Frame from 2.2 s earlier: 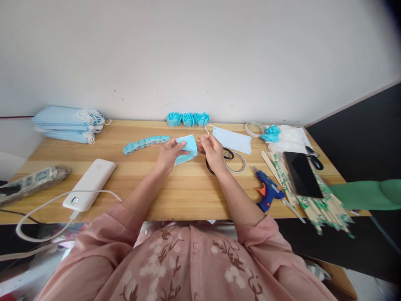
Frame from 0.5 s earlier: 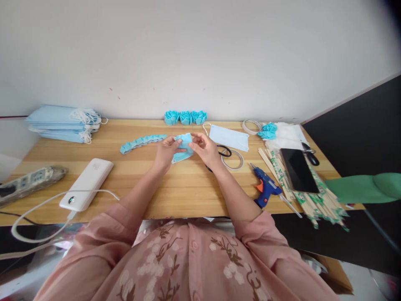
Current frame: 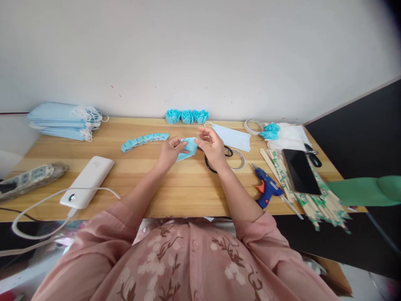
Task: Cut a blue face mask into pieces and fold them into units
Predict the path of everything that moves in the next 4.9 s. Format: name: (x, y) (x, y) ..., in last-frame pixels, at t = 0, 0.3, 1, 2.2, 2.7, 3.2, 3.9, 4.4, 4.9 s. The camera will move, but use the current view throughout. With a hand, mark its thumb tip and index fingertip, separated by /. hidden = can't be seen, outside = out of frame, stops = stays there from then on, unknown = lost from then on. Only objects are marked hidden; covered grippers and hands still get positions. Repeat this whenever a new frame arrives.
cut blue face mask piece: (189, 145) (193, 152) (179, 135) (171, 130) (172, 132) stops
black-handled scissors: (222, 156) (222, 156) (211, 154) (196, 158) (196, 158) (190, 151) (194, 154) stops
left hand: (189, 141)/(187, 144) (193, 148)/(191, 153) (180, 134)/(178, 134) (168, 132)/(169, 127) (171, 133)/(171, 132) (171, 131)/(173, 130) stops
right hand: (195, 139)/(197, 133) (189, 145)/(188, 147) (214, 161)/(213, 152) (199, 148)/(189, 156) (198, 148)/(188, 156) (196, 142)/(185, 149) (198, 144)/(186, 150) (193, 146)/(185, 150) (194, 145)/(186, 149)

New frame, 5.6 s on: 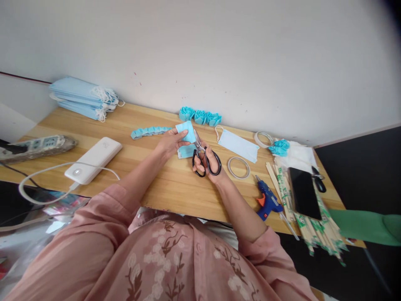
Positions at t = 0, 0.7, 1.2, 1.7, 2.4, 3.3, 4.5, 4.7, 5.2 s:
cut blue face mask piece: (186, 132) (188, 133) (187, 132) (186, 133) (190, 136) (190, 137) (194, 140) (195, 140) (189, 136)
black-handled scissors: (203, 155) (204, 154) (204, 154) (203, 156) (205, 154) (206, 154) (208, 155) (208, 155) (217, 151)
left hand: (189, 131)/(190, 130) (192, 132)/(191, 132) (190, 129)/(190, 131) (190, 129)/(190, 131) (195, 133)/(194, 135) (193, 132)/(193, 134) (198, 136)/(196, 140) (198, 136)/(195, 139) (193, 131)/(191, 135)
right hand: (208, 146)/(193, 146) (204, 146)/(199, 137) (203, 146)/(199, 136) (205, 148)/(193, 140) (207, 145)/(198, 136) (206, 145)/(200, 136) (210, 145)/(202, 135) (210, 146)/(202, 136) (217, 143)/(210, 134)

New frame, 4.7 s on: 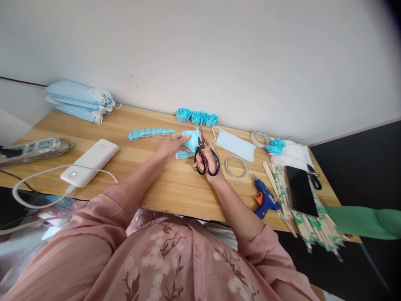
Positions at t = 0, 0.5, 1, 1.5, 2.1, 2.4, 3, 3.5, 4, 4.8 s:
cut blue face mask piece: (191, 140) (186, 137) (183, 132) (190, 139) (194, 147) (193, 146) (192, 130) (189, 139) (193, 153) (201, 162)
black-handled scissors: (204, 155) (213, 150) (217, 161) (226, 187) (226, 187) (226, 187) (225, 185) (216, 192) (214, 191) (187, 187)
left hand: (194, 136)/(192, 140) (189, 132)/(187, 136) (184, 127)/(183, 129) (193, 134)/(191, 136) (199, 143)/(197, 142) (198, 141)/(195, 141) (192, 132)/(192, 129) (184, 146)/(189, 138) (184, 163)/(187, 160) (199, 179)/(203, 175)
right hand: (206, 145)/(199, 136) (213, 143)/(206, 134) (212, 164)/(218, 149) (219, 168)/(216, 158) (195, 146)/(199, 146) (207, 149)/(207, 154) (229, 191)/(226, 177) (220, 194)/(215, 182) (219, 200)/(213, 189) (232, 176)/(232, 171)

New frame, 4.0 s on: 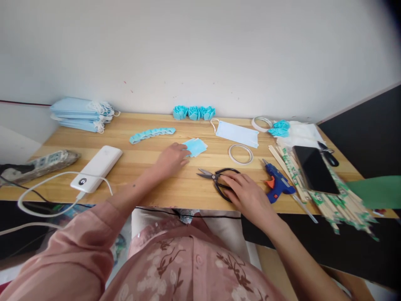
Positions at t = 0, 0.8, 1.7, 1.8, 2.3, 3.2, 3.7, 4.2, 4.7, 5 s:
black-handled scissors: (221, 181) (193, 180) stops
thin white tape roll: (241, 154) (239, 155) (205, 136) (200, 133) (205, 143) (210, 147) (207, 145) (208, 144) (211, 140) (210, 141)
left hand: (187, 158)/(190, 155) (203, 170)/(207, 167) (193, 139)/(198, 139) (189, 136)/(193, 133) (194, 142)/(199, 145) (201, 157)/(210, 147) (198, 151)/(205, 146) (196, 145)/(200, 140) (192, 139)/(194, 143) (195, 143)/(192, 146)
right hand: (227, 190)/(220, 179) (238, 164)/(237, 160) (226, 124)/(214, 130) (219, 126)/(208, 129) (217, 133)/(216, 133) (225, 125)/(221, 142) (218, 129)/(220, 139) (220, 127)/(219, 135) (228, 127)/(225, 133) (226, 128)/(223, 132)

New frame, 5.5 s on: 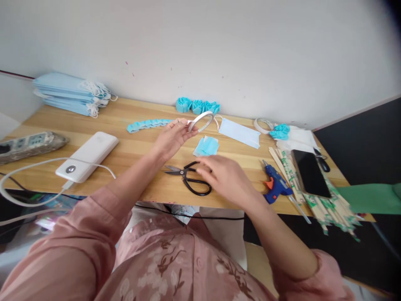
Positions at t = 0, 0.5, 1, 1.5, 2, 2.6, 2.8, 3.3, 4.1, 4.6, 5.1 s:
black-handled scissors: (191, 176) (202, 174) (207, 170) (225, 155) (211, 141) (210, 143) (210, 143) (210, 144) (210, 143) (222, 143) (213, 147)
thin white tape roll: (202, 122) (198, 121) (197, 120) (200, 121) (199, 117) (206, 124) (206, 123) (208, 123) (209, 125) (204, 127) (193, 111)
left hand: (190, 120)/(187, 126) (181, 113)/(183, 123) (178, 110)/(181, 122) (185, 115)/(186, 123) (189, 121)/(187, 127) (194, 127)/(192, 133) (194, 127)/(193, 132) (195, 127)/(194, 134) (196, 129)/(195, 134) (193, 126)/(192, 123) (189, 120)/(187, 118)
right hand: (202, 168)/(197, 162) (210, 184)/(201, 164) (214, 180)/(208, 162) (226, 151)/(205, 146) (204, 133)/(200, 141) (205, 134)/(202, 141) (207, 134)/(203, 141) (212, 135)/(199, 139) (209, 135)/(201, 140) (227, 137)/(205, 138) (214, 141)/(201, 145)

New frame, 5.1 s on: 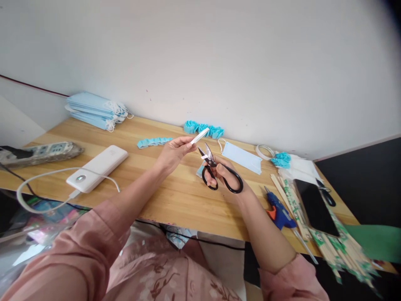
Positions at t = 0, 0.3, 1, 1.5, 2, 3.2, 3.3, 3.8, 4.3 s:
black-handled scissors: (216, 171) (215, 168) (214, 168) (214, 169) (214, 169) (214, 169) (214, 169) (213, 169) (208, 178)
thin white tape roll: (200, 136) (204, 139) (210, 142) (210, 143) (210, 142) (208, 142) (209, 142) (211, 144) (202, 141)
left hand: (196, 144)/(194, 141) (198, 147)/(196, 144) (200, 152)/(198, 150) (200, 152)/(199, 150) (201, 152)/(199, 150) (201, 153)/(198, 150) (201, 153)/(198, 150) (203, 154)/(204, 154) (199, 149)/(197, 148)
right hand: (217, 166)/(205, 167) (214, 165)/(205, 166) (213, 164)/(204, 165) (215, 163)/(204, 165) (215, 163)/(203, 165) (214, 162)/(203, 165) (214, 162)/(203, 165) (213, 162)/(204, 166) (206, 179)/(198, 175)

